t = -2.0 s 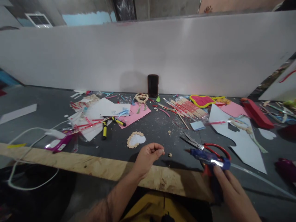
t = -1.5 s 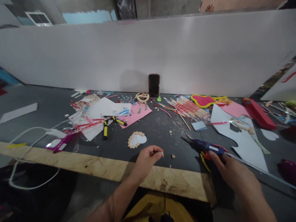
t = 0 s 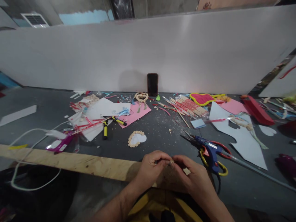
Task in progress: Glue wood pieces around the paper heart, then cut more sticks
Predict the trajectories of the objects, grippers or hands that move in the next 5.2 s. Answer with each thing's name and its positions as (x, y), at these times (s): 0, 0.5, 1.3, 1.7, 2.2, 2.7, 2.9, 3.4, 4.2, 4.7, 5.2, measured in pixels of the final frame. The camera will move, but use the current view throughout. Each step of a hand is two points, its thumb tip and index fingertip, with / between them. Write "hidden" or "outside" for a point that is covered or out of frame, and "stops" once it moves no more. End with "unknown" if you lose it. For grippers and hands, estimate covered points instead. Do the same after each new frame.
small cluster of wood pieces: (171, 162) (174, 164) (175, 169) (175, 170) (175, 170) (175, 169) (175, 168) (175, 169) (170, 170) (173, 166) (191, 141)
left hand: (168, 159)/(172, 161) (172, 162)/(173, 162) (174, 168)/(174, 170) (175, 169)/(174, 169) (175, 169)/(176, 168) (174, 170)/(174, 168) (174, 169)/(173, 167) (174, 169)/(174, 168) (169, 170)/(169, 169) (169, 173)/(171, 169) (131, 145)/(133, 130)
right hand: (175, 164)/(172, 160) (178, 167)/(174, 163) (179, 173)/(175, 169) (179, 172)/(175, 170) (179, 174)/(174, 167) (179, 173)/(174, 166) (179, 173)/(175, 164) (179, 173)/(173, 167) (174, 172)/(170, 170) (177, 168)/(173, 166) (195, 147)/(193, 141)

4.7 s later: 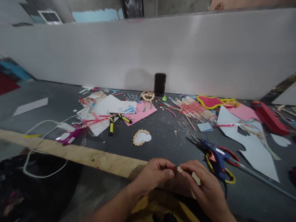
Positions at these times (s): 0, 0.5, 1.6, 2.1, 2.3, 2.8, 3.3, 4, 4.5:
white paper heart with wood border: (142, 138) (141, 137) (142, 137) (144, 138) (145, 138) (153, 146) (162, 155) (162, 155) (164, 155)
small cluster of wood pieces: (179, 169) (203, 146) (164, 150) (166, 154) (166, 155) (170, 154) (171, 151) stops
left hand: (175, 175)/(176, 172) (136, 144)/(139, 129) (139, 149)/(145, 129) (147, 150)/(145, 129) (149, 147)/(148, 131) (156, 158)/(156, 138) (171, 170)/(164, 144) (158, 153)/(163, 143) (165, 155)/(168, 146)
right hand: (184, 172)/(180, 169) (204, 151)/(203, 145) (163, 149)/(163, 149) (165, 154)/(165, 154) (166, 155)/(166, 155) (171, 155)/(170, 154) (173, 151)/(171, 149) (194, 159)/(195, 154) (196, 165)/(195, 160)

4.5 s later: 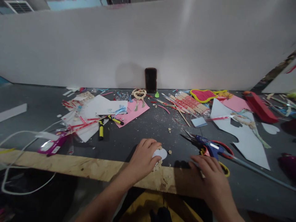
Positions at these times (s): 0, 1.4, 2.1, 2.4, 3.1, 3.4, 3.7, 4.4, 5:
small cluster of wood pieces: (170, 152) (163, 162) (163, 161) (163, 161) (163, 160) (169, 155) (170, 154) (164, 146) (173, 154)
left hand: (159, 155)/(162, 145) (159, 170)/(159, 160) (159, 170)/(159, 159) (158, 169)/(158, 160) (152, 172)/(154, 150) (149, 169)/(155, 148) (155, 169)/(156, 148) (152, 154)/(156, 143) (159, 171)/(165, 143)
right hand: (191, 164)/(190, 158) (166, 163)/(164, 160) (167, 161)/(164, 160) (167, 161)/(164, 159) (168, 161)/(163, 158) (170, 157)/(169, 157) (171, 156)/(171, 156) (165, 146)/(164, 146) (174, 156)/(174, 156)

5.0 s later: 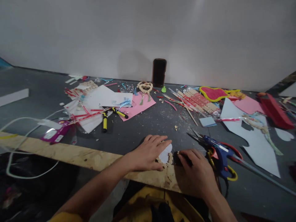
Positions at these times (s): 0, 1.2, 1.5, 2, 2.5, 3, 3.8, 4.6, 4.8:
white paper heart with wood border: (165, 154) (164, 152) (164, 153) (164, 152) (162, 151) (162, 150) (164, 144) stops
small cluster of wood pieces: (178, 153) (172, 148) (171, 149) (171, 149) (171, 149) (172, 150) (173, 149) (169, 147) (168, 151)
left hand: (164, 170)/(173, 142) (165, 169)/(168, 142) (165, 169)/(167, 142) (165, 169)/(167, 142) (162, 164)/(166, 141) (163, 166)/(162, 138) (167, 156)/(167, 149) (163, 153)/(166, 148) (163, 152)/(166, 148)
right hand: (181, 155)/(180, 155) (177, 151)/(173, 149) (176, 152)/(172, 150) (175, 150)/(171, 149) (175, 150)/(172, 149) (175, 152)/(173, 151) (176, 152)/(174, 150) (174, 151)/(170, 147) (171, 153)/(171, 149)

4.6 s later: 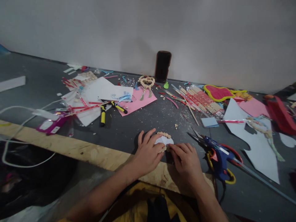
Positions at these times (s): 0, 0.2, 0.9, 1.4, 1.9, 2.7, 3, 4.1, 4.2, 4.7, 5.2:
left hand: (162, 152)/(165, 147) (161, 151)/(165, 146) (160, 150)/(165, 146) (159, 151)/(162, 147) (159, 151)/(163, 147) (159, 151)/(162, 147) (158, 151)/(160, 145) (161, 148)/(162, 145) (163, 149)/(164, 144) (161, 147)/(164, 144) (161, 145)/(167, 145)

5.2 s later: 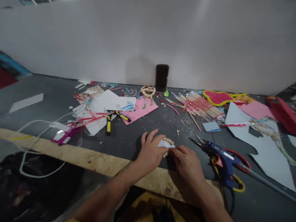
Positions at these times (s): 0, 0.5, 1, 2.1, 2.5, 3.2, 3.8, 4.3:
left hand: (164, 151)/(170, 151) (167, 151)/(170, 154) (166, 151)/(171, 153) (167, 151)/(169, 153) (166, 151)/(169, 153) (166, 150)/(170, 153) (162, 146)/(168, 146) (160, 159)/(160, 136)
right hand: (173, 153)/(169, 150) (173, 152)/(170, 152) (175, 152)/(171, 152) (180, 162)/(176, 161) (201, 161)/(201, 166) (175, 156)/(172, 152) (172, 153)/(170, 154) (172, 153)/(170, 151)

